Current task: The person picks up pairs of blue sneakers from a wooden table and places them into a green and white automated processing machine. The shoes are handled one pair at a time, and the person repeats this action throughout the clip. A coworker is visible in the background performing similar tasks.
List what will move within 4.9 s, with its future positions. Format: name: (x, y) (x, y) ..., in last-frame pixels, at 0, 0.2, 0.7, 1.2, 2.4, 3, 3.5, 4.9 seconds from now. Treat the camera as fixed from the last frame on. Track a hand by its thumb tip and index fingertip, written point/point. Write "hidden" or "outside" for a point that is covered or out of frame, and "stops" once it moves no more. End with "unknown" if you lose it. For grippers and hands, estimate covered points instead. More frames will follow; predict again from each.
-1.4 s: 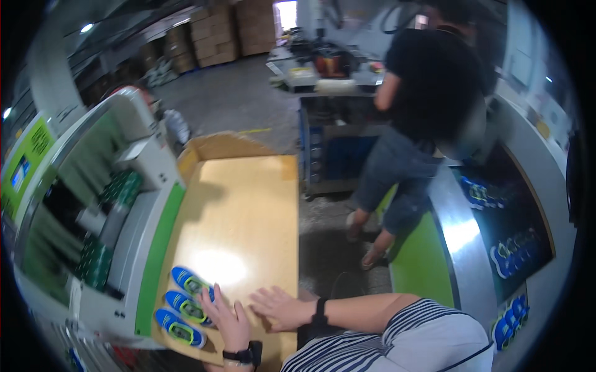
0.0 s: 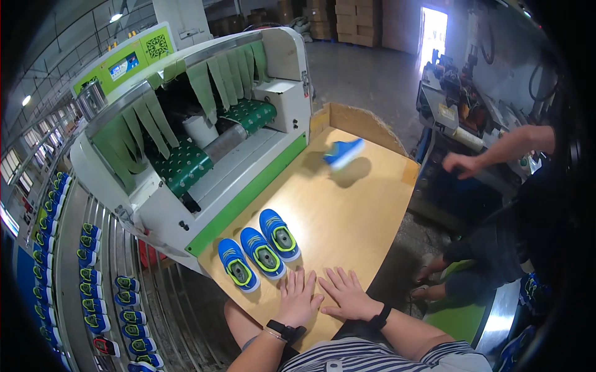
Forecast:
blue sneaker with lime trim: (278, 234) (278, 234) (276, 231) (275, 231) (177, 146) (177, 146) (177, 146) hidden
blue sneaker with lime trim: (344, 153) (344, 153) (344, 153) (307, 178) (232, 105) (232, 105) (232, 105) hidden
blue sneaker with lime trim: hidden hidden hidden hidden (428, 120) (428, 120) (352, 153) (290, 238)
left hand: (322, 297)/(312, 273) (322, 297)/(312, 273) (288, 241)/(261, 222) (294, 246)/(264, 225) (205, 180)/(166, 165) (279, 265)/(244, 249) (258, 267)/(262, 257) (284, 232)/(260, 218)

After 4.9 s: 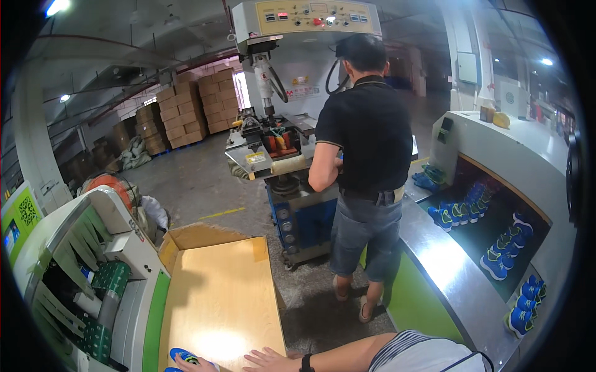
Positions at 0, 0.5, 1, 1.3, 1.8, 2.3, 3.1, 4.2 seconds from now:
blue sneaker with lime trim: hidden hidden (165, 331) (165, 331) (165, 331) (185, 322) (287, 349) (282, 352)
left hand: (197, 355)/(172, 355) (197, 355)/(175, 355) (196, 356)/(176, 356) (200, 360)/(177, 357) (207, 358)/(182, 355) (210, 360)/(185, 355) outside/(287, 371) outside/(279, 369)

